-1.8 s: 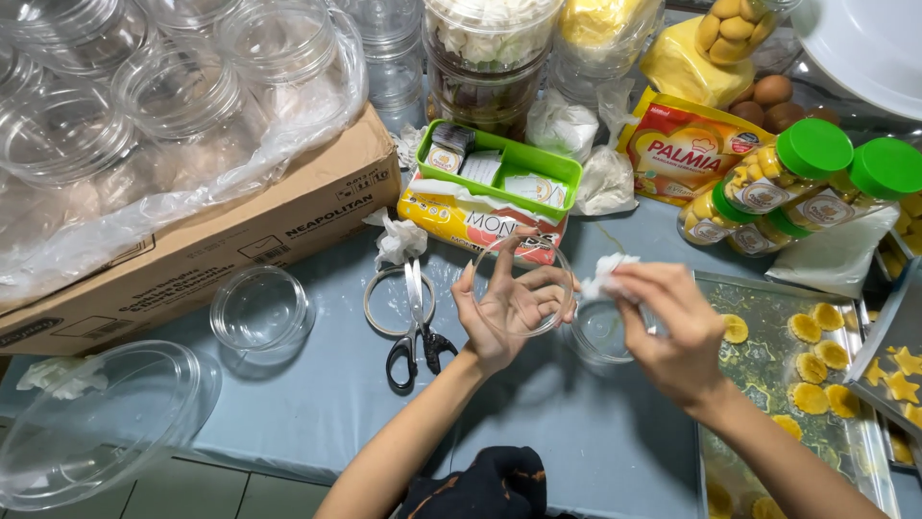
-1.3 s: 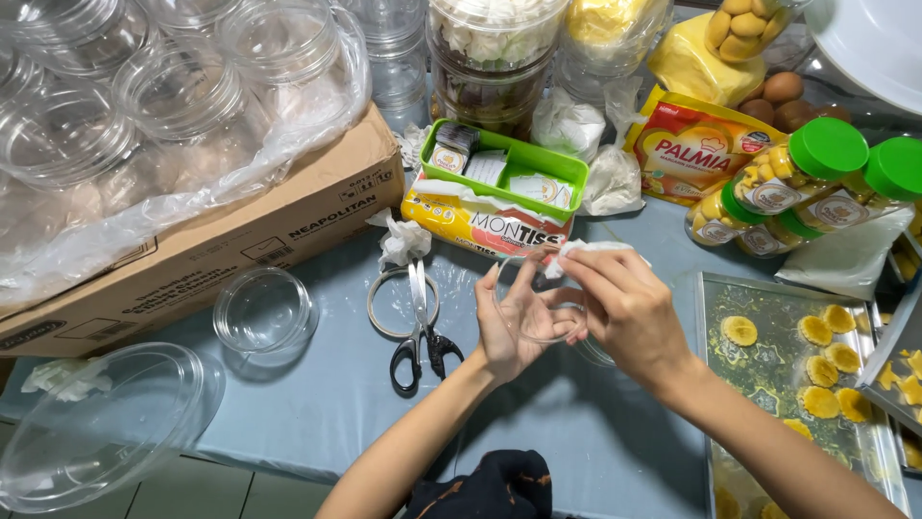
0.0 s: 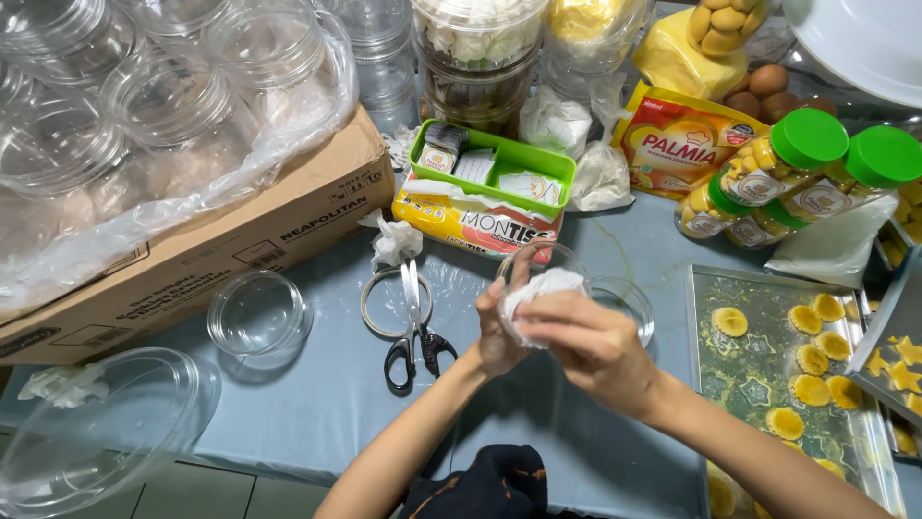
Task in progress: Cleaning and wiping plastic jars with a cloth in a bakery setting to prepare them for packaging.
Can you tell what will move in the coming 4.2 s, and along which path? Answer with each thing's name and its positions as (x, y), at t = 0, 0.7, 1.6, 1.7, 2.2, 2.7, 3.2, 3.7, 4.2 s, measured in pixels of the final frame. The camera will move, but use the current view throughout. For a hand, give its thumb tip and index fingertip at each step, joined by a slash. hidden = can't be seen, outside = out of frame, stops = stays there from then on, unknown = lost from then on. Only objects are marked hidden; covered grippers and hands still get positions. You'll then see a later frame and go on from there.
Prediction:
clear round plastic lid: (540, 281) (542, 284) (512, 311) stops
white wiping tissue: (536, 300) (678, 270) (670, 283) (666, 288) (598, 332) (676, 261) (668, 487) (667, 256) (652, 277)
small clear plastic jar: (621, 311) (621, 311) (621, 311) (621, 311) (620, 334) (601, 311) (554, 279) (617, 337) (616, 341)
left hand: (495, 291)/(546, 246) (558, 333)/(556, 231) (519, 352)/(454, 323) (547, 349)/(491, 279) (634, 378)/(604, 294) (631, 355)/(566, 316) (593, 322)/(518, 285) (632, 385)/(590, 308) (630, 384)/(590, 315)
right hand: (544, 320)/(519, 327) (682, 271)/(671, 264) (680, 290)/(665, 280) (672, 294)/(660, 285) (622, 333)/(614, 339) (667, 268)/(663, 268) (682, 473)/(663, 472) (667, 275)/(649, 258) (657, 293)/(638, 294)

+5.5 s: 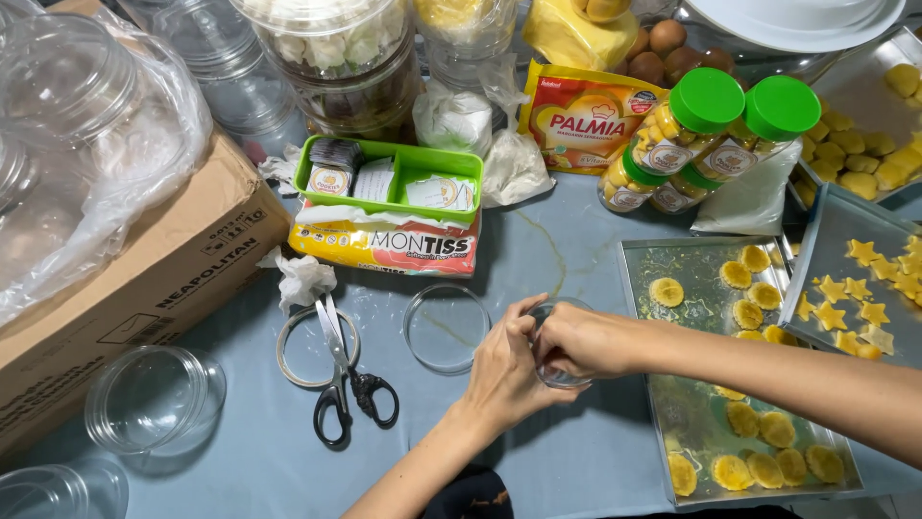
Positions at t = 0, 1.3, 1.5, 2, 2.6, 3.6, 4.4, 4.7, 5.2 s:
white wiping tissue: hidden (582, 331) (563, 275) (506, 263) stops
small clear plastic jar: (563, 343) (570, 352) (572, 354) (559, 310) (555, 303) stops
metal tray of star cookies: (867, 285) (867, 285) (867, 285) (867, 285) (885, 313) outside (903, 326) outside outside
metal tray of flat round cookies: (733, 375) (733, 375) (733, 375) (733, 375) (719, 374) (712, 371) (697, 369) (699, 372) (689, 373)
left hand: (584, 383)/(531, 332) (593, 397)/(534, 340) (595, 407)/(541, 342) (560, 353)/(548, 337) (634, 371)/(609, 387) (642, 368)/(611, 312) (629, 371)/(606, 315) (627, 369)/(599, 315) (619, 372)/(594, 318)
right hand: (575, 364)/(570, 372) (567, 308)/(569, 317) (561, 261)/(558, 260) (719, 376)/(703, 357) outside outside outside outside (786, 444)/(782, 430)

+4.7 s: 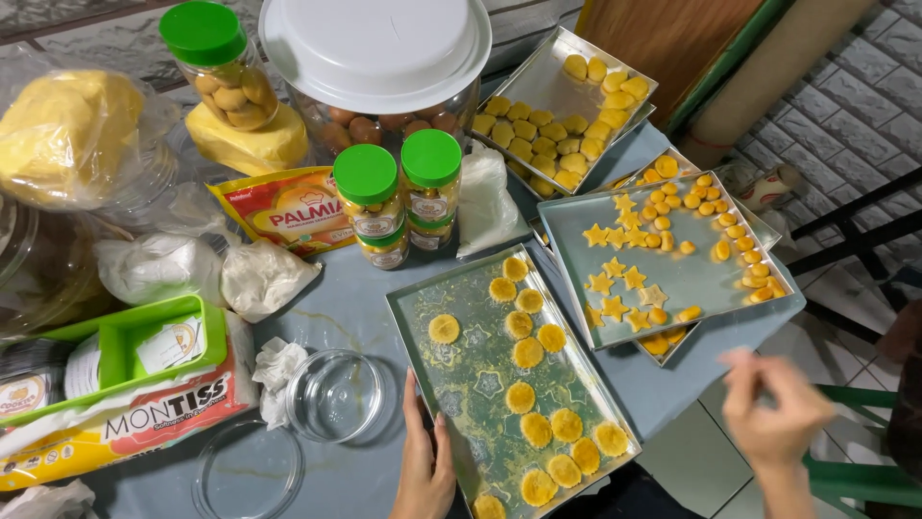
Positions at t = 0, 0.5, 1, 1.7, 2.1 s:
metal tray of flat round cookies: (510, 382) (506, 388) (535, 392) (686, 273) (634, 450)
left hand: (442, 415)/(407, 372) (432, 425)/(398, 380) (436, 417)/(405, 366) (461, 420)/(455, 370) (482, 382)/(478, 343)
right hand: (737, 352)/(728, 361) (598, 410)/(594, 397) (626, 408)/(629, 411) (747, 330)/(756, 319) (752, 300)/(769, 300)

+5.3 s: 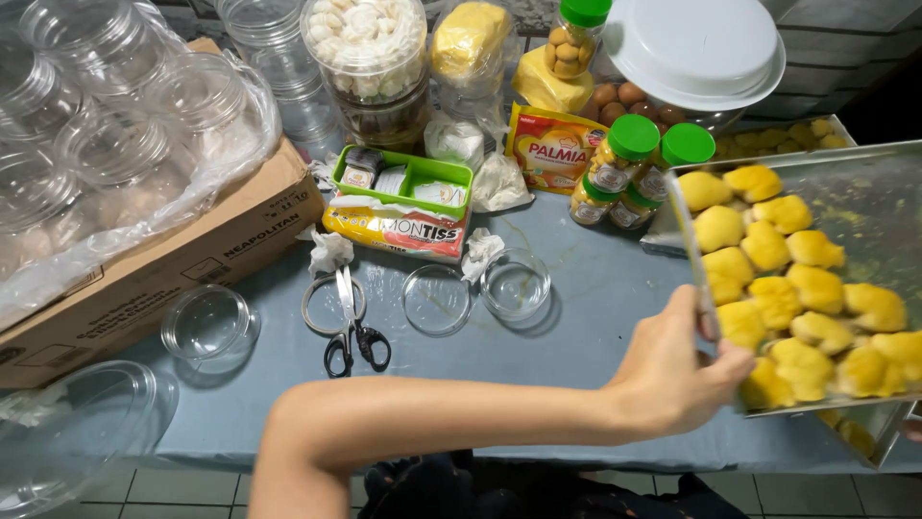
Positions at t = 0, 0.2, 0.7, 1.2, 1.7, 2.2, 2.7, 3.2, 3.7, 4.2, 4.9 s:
small clear plastic jar: (516, 287) (516, 287) (516, 287) (516, 287) (516, 287) (516, 287) (516, 287) (514, 317) (503, 311) (502, 314) (525, 325)
metal tray of plump yellow cookies: (814, 281) (723, 313) (589, 396) (604, 381) (636, 360) (648, 360) (640, 350) stops
plump yellow cookie: hidden hidden hidden hidden hidden hidden hidden hidden (536, 324) (509, 341) (522, 362)
left hand: (738, 356)/(707, 339) (574, 385)/(551, 369) (469, 423)/(456, 417) (499, 353)/(496, 347) (526, 264)/(536, 257) (567, 249)/(584, 247) (547, 340)/(530, 248) (530, 350)/(496, 301) (522, 348)/(488, 309) (504, 351)/(485, 341) (521, 359)/(508, 342)

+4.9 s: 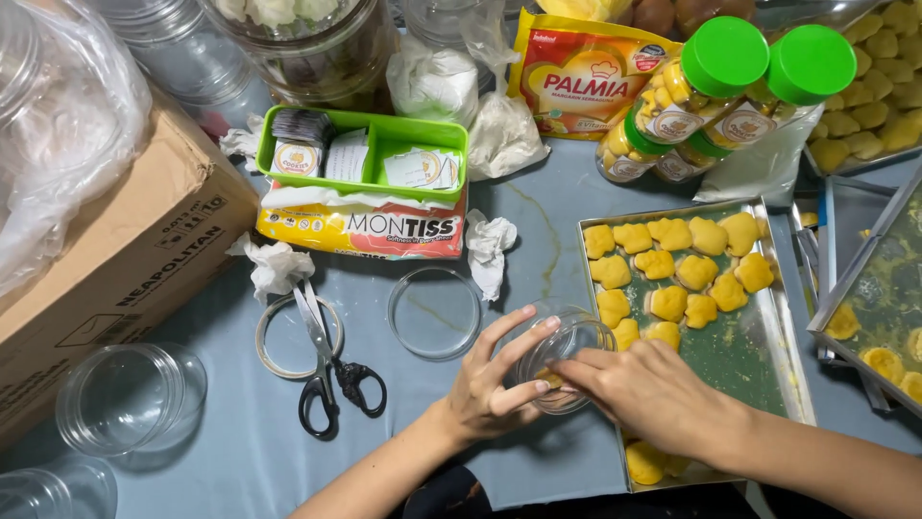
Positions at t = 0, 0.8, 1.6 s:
small clear plastic jar: (563, 362) (572, 332) (591, 337)
plump yellow cookie: (550, 378) (640, 332) (666, 278)
left hand: (559, 399)/(541, 383) (569, 384)/(520, 342) (569, 387)/(516, 344)
right hand: (569, 383)/(554, 361) (651, 328)/(619, 319) (656, 288)/(653, 281)

